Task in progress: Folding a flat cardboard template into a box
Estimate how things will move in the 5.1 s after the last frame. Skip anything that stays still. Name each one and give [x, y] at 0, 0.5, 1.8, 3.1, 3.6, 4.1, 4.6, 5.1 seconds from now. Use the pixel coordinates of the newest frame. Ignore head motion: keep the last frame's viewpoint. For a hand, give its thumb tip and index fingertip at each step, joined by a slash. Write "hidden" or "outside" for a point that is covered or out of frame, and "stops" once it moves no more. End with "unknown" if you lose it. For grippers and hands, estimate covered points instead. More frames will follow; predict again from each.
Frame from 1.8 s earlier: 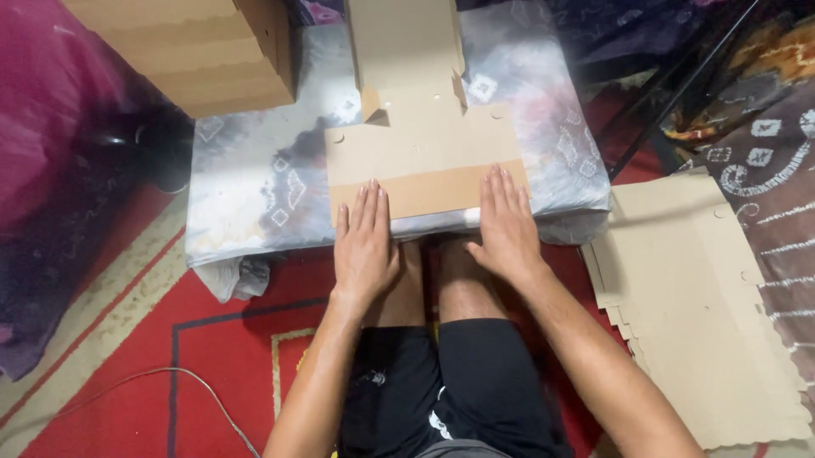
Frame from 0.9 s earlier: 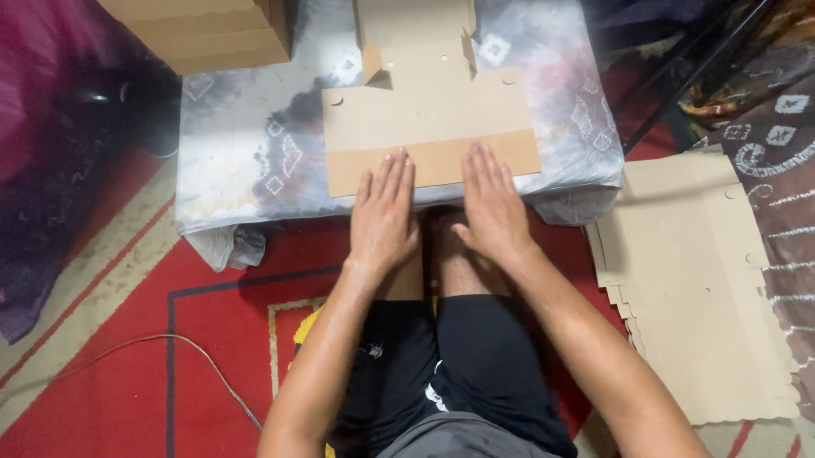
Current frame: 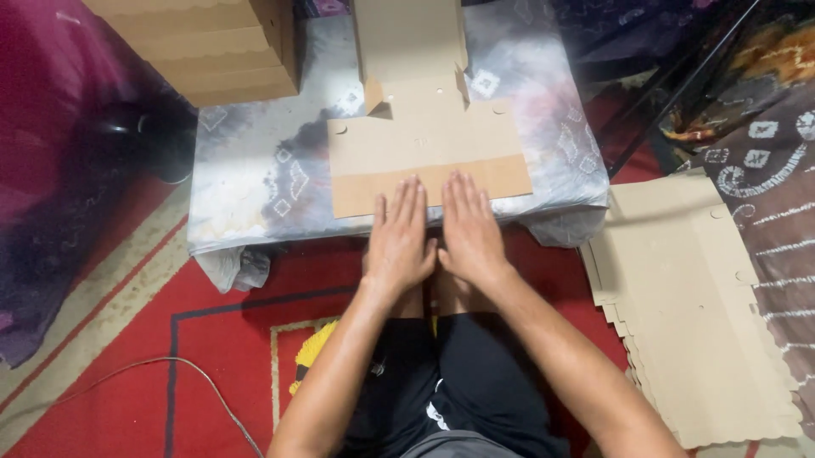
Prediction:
left hand: [433, 245]/[423, 188] [419, 239]/[407, 185] [409, 240]/[406, 185] [393, 252]/[377, 201] [409, 244]/[397, 190] [432, 235]/[430, 186] [407, 245]/[387, 189] [404, 245]/[388, 190]
right hand: [442, 256]/[444, 185] [451, 252]/[460, 179] [452, 253]/[452, 183] [481, 260]/[500, 192] [458, 250]/[461, 181] [446, 251]/[435, 187] [439, 257]/[442, 187] [426, 261]/[426, 189]

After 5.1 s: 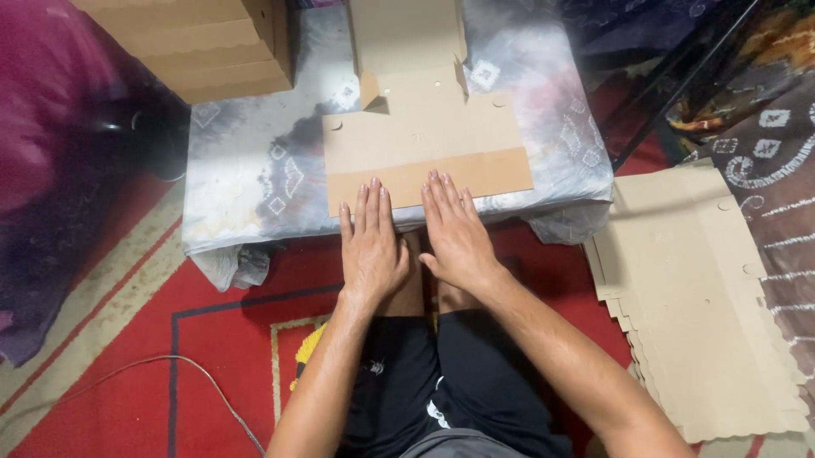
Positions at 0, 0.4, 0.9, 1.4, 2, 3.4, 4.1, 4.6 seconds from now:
left hand: [402, 244]/[385, 188] [401, 242]/[386, 190] [400, 243]/[385, 189] [402, 243]/[386, 188] [403, 243]/[385, 189] [466, 243]/[469, 176] [439, 248]/[430, 178] [405, 244]/[386, 178]
right hand: [426, 260]/[424, 187] [422, 260]/[406, 196] [451, 248]/[451, 183] [467, 218]/[478, 182] [432, 234]/[459, 180] [487, 245]/[491, 173] [457, 239]/[463, 165] [432, 240]/[429, 167]

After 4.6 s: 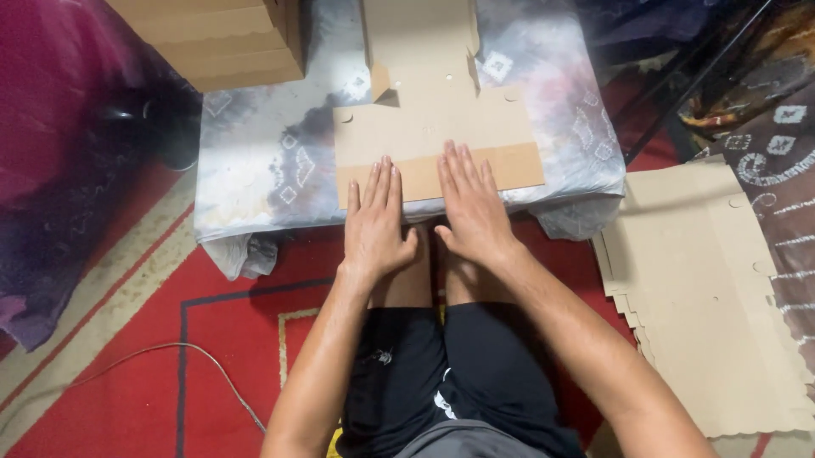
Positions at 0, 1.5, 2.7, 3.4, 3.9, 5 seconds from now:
left hand: [414, 235]/[397, 168] [441, 246]/[427, 187] [420, 232]/[400, 178] [435, 238]/[422, 183] [429, 237]/[419, 182] [410, 233]/[390, 177]
right hand: [441, 232]/[439, 157] [447, 252]/[452, 186] [467, 243]/[479, 172] [453, 248]/[454, 180] [465, 243]/[465, 175] [480, 235]/[487, 166]

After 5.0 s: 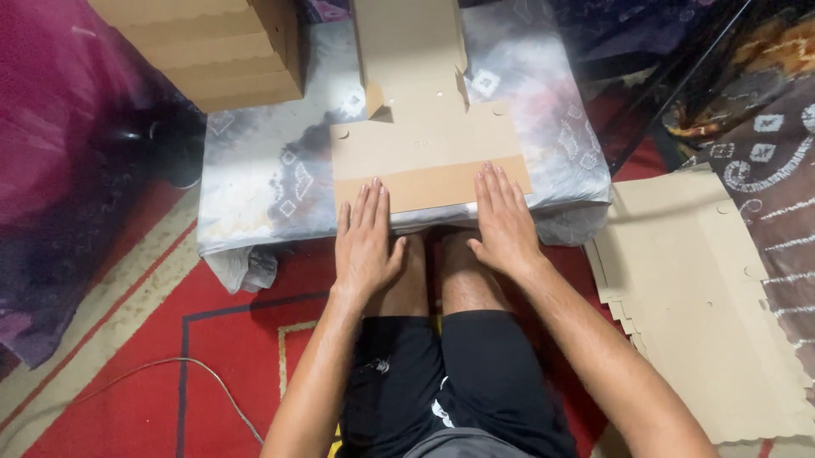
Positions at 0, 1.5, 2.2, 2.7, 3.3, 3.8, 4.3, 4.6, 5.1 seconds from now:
left hand: [405, 243]/[385, 189] [426, 256]/[417, 200] [412, 247]/[393, 196] [435, 251]/[414, 196] [441, 254]/[436, 200] [432, 250]/[432, 197] [437, 251]/[435, 196] [399, 246]/[385, 192] [393, 242]/[379, 191]
right hand: [474, 244]/[478, 177] [449, 268]/[443, 198] [465, 257]/[475, 188] [452, 259]/[458, 189] [445, 257]/[441, 199] [448, 263]/[445, 193] [448, 258]/[441, 195] [479, 248]/[490, 179] [489, 243]/[502, 175]

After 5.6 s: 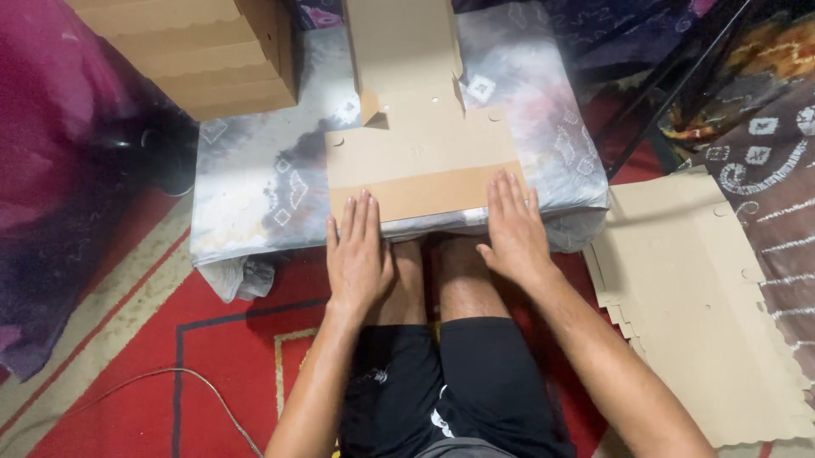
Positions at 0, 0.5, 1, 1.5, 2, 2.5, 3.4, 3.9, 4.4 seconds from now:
left hand: [385, 248]/[374, 199] [396, 253]/[388, 203] [416, 254]/[412, 202] [418, 253]/[413, 202] [426, 255]/[421, 204] [430, 256]/[427, 204] [396, 249]/[380, 198] [388, 249]/[376, 199] [393, 251]/[386, 198]
right hand: [483, 251]/[490, 184] [470, 258]/[473, 193] [464, 263]/[466, 194] [457, 265]/[456, 199] [452, 269]/[449, 201] [447, 270]/[437, 204] [474, 256]/[484, 187] [479, 254]/[488, 188] [474, 257]/[466, 192]

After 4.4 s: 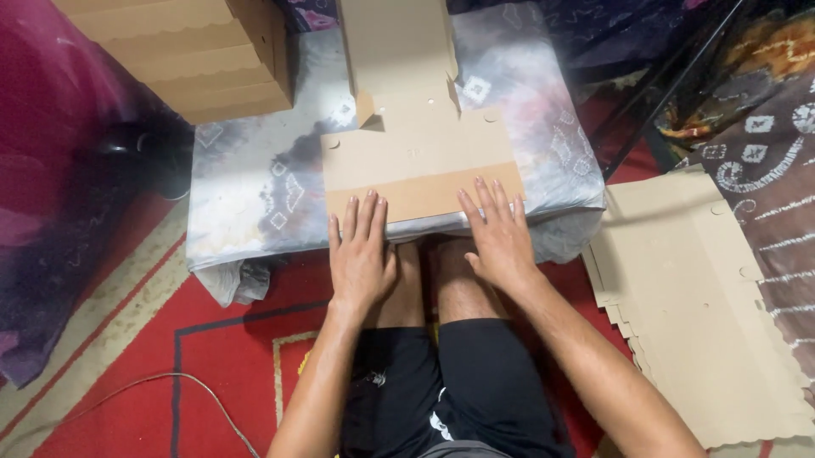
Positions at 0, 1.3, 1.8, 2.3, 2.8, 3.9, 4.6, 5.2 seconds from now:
left hand: [390, 252]/[383, 200] [425, 252]/[408, 198] [411, 240]/[394, 185] [395, 245]/[380, 193] [387, 249]/[373, 197] [400, 253]/[382, 199] [441, 258]/[433, 202] [427, 259]/[422, 205]
right hand: [472, 258]/[462, 193] [448, 260]/[449, 191] [467, 247]/[469, 174] [482, 243]/[483, 173] [491, 244]/[499, 177] [474, 253]/[484, 186] [448, 260]/[439, 199] [448, 267]/[441, 199]

